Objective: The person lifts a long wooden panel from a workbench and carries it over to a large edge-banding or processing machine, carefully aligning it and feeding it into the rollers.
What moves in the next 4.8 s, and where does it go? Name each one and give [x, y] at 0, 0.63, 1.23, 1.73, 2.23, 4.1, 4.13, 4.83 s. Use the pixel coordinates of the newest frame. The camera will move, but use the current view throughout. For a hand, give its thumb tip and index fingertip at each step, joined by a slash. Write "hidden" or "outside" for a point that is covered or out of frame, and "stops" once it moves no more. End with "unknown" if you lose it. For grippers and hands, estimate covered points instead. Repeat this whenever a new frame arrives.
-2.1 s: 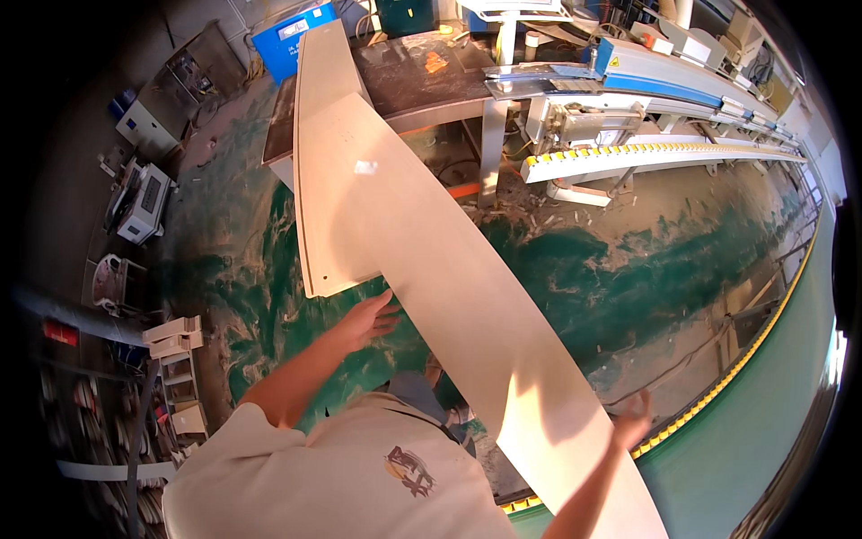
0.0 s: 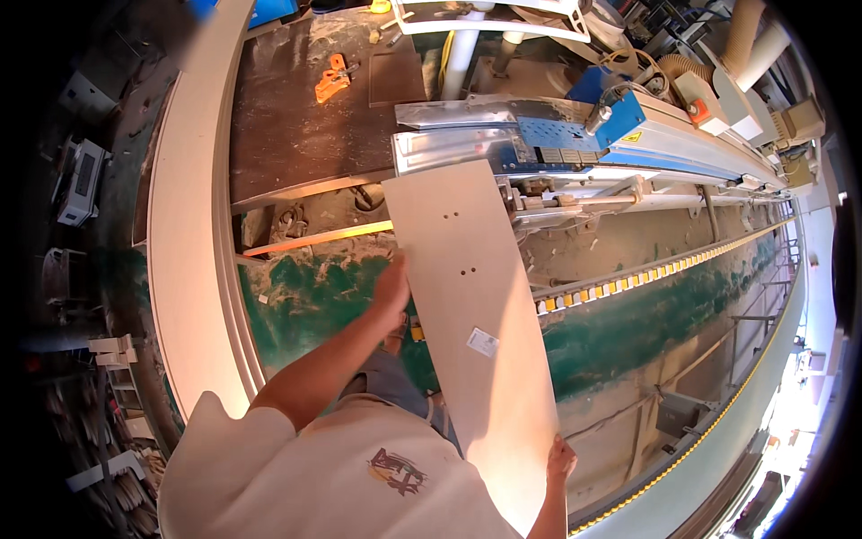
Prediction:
long light wooden panel with four holes and a label: [488, 364] [528, 346] [530, 328] [563, 314] [612, 301] [718, 420] stops
left hand: [392, 248]/[397, 259] [440, 189]/[445, 208] [444, 181]/[447, 199] [456, 181]/[465, 197] [483, 178]/[488, 185] [575, 227]/[565, 223] [575, 240]/[564, 231] [254, 302]/[234, 288]
right hand: [555, 435]/[553, 447] [573, 399]/[565, 412] [552, 226]/[550, 240] [568, 224]/[558, 244] [587, 220]/[573, 241] [601, 505]/[610, 514] [595, 508]/[605, 518] [538, 500]/[555, 503]

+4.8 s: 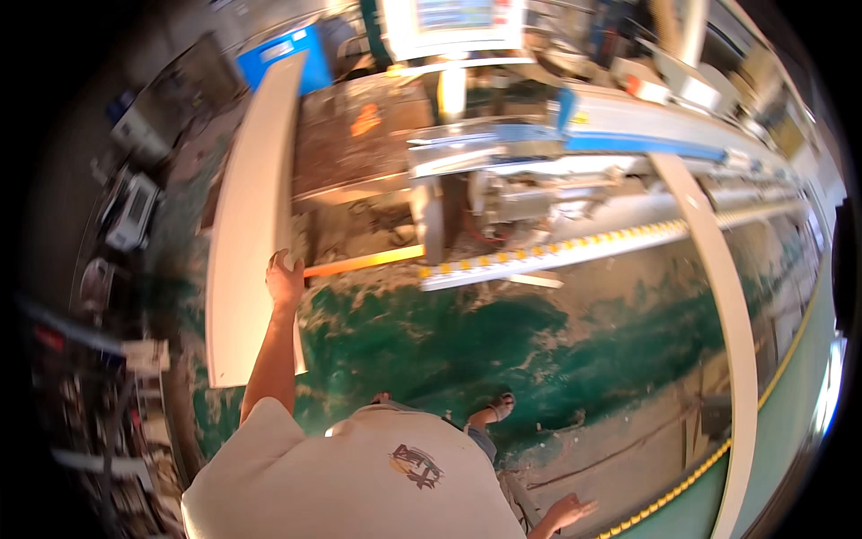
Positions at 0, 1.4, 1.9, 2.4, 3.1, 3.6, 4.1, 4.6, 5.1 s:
long grooved wooden panel with a white label: [253, 209] [268, 257] [299, 302] [406, 355] [434, 458] [485, 437] [526, 383] [513, 318] [519, 309]
left hand: [297, 260]/[282, 252] [256, 342]/[258, 334] [273, 390]/[278, 386] [287, 387]/[302, 390] [375, 453]/[381, 445] [439, 449]/[441, 441] [452, 445]/[446, 440] [432, 194]/[445, 205] [432, 190]/[442, 199]
right hand: [574, 493]/[594, 497] [335, 359]/[337, 359] [426, 480]/[424, 475] outside outside outside [583, 439]/[598, 431] [567, 305]/[567, 328] [578, 293]/[574, 314]

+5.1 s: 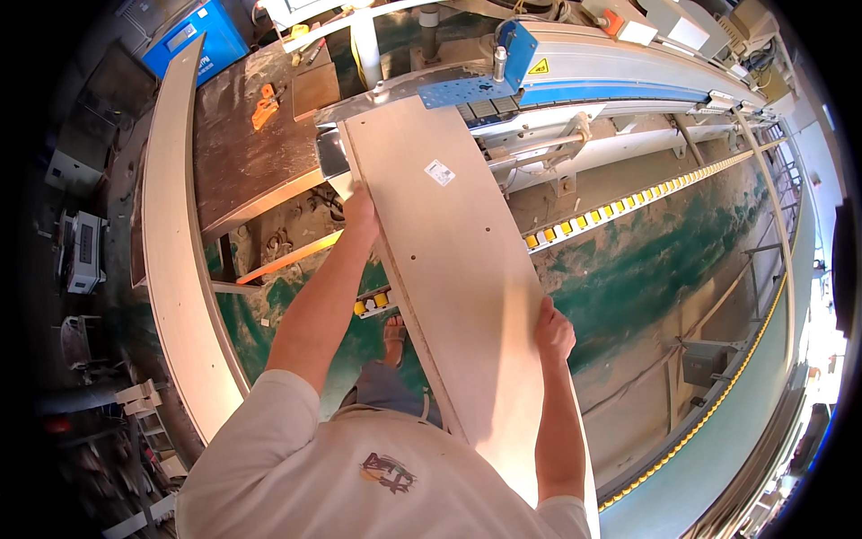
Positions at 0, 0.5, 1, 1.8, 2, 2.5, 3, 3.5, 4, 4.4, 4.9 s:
long grooved wooden panel with a white label: [478, 317] [492, 311] [499, 304] [595, 269] [613, 255] [699, 221] [678, 451] stops
long grooved wooden panel with a torn label: [172, 243] [172, 243] [172, 243] [172, 243] [172, 243] [172, 243] [172, 243] [185, 247] [197, 251] [184, 284] [201, 299]
left hand: [359, 182]/[373, 188] [368, 176]/[382, 183] [367, 178]/[385, 180] [451, 143]/[454, 151] [470, 140]/[471, 149] [512, 133]/[516, 141] [442, 189]/[438, 185] [344, 278]/[319, 261] [208, 371]/[193, 368] [208, 393]/[194, 384] [260, 433]/[266, 428]
right hand: [547, 299]/[543, 316] [558, 294]/[553, 312] [559, 292]/[552, 313] [619, 258]/[610, 278] [631, 251]/[624, 269] [686, 285]/[686, 286] [657, 435]/[661, 433] [592, 492]/[613, 498] [525, 514]/[546, 524] [276, 411]/[291, 389] [333, 430]/[343, 408]

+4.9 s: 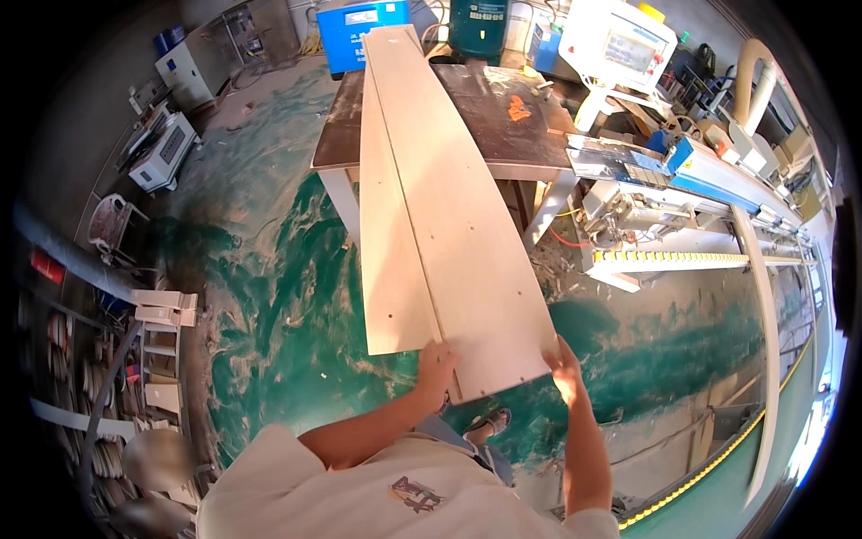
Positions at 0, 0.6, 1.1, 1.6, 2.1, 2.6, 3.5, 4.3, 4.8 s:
long grooved wooden panel with a torn label: [444, 202] [495, 254] [513, 363] [560, 466] [600, 458] [632, 389] [608, 235] [640, 265] [648, 269]
left hand: [451, 351]/[451, 351] [400, 376]/[393, 380] [395, 393]/[392, 397] [491, 389]/[490, 390] [559, 392]/[555, 387] [591, 396]/[581, 394] [577, 188]/[569, 192] [574, 186]/[575, 202] [582, 184]/[585, 196]
right hand: [546, 350]/[554, 334] [533, 419]/[522, 417] outside outside outside [659, 508]/[662, 508] [664, 297]/[656, 316] [669, 271]/[661, 292] [672, 267]/[664, 288]

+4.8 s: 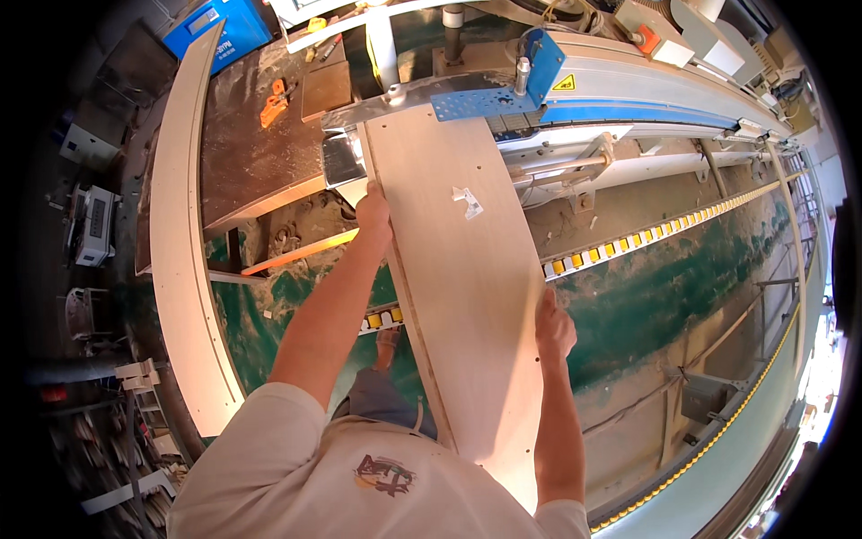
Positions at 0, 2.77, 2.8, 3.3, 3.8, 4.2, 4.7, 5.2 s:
long grooved wooden panel with a torn label: [478, 317] [689, 311] [689, 311] [689, 311] [689, 311] [689, 311] hidden hidden
long grooved wooden panel with many drilled holes: [178, 236] [178, 236] [178, 236] [178, 240] [206, 212] [234, 221] [288, 370] [335, 452]
left hand: [373, 182]/[390, 193] [390, 248]/[377, 240] [357, 272]/[337, 258] [194, 386]/[192, 380] [201, 341]/[198, 339] [203, 357]/[218, 351] [293, 511]/[302, 511] [219, 407]/[223, 403]
right hand: [551, 290]/[546, 312] [589, 416]/[586, 416] [577, 419]/[575, 419] [499, 455]/[502, 453] [352, 448]/[354, 446] [269, 451]/[279, 438] outside outside

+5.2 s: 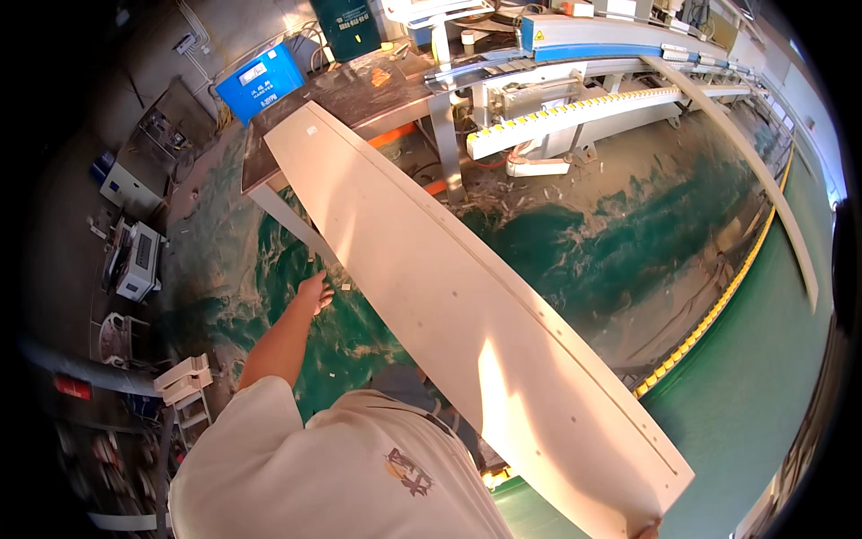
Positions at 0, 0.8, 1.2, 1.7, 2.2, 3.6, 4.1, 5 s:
long grooved wooden panel with many drilled holes: [451, 303] [551, 353] [576, 310] [524, 154] [490, 110] [533, 92] [542, 88] [596, 86]
left hand: [322, 274]/[323, 279] [457, 293]/[460, 296] [510, 275]/[510, 283] [448, 175]/[444, 182] [449, 122]/[455, 132] [458, 104]/[465, 116] [461, 102]/[469, 109] [513, 85]/[517, 96]
right hand: [661, 515]/[660, 518] outside [651, 535]/outside [596, 192]/[603, 188] [574, 158]/[583, 182] [577, 124]/[585, 146] [580, 122]/[586, 144] [618, 111]/[624, 129]

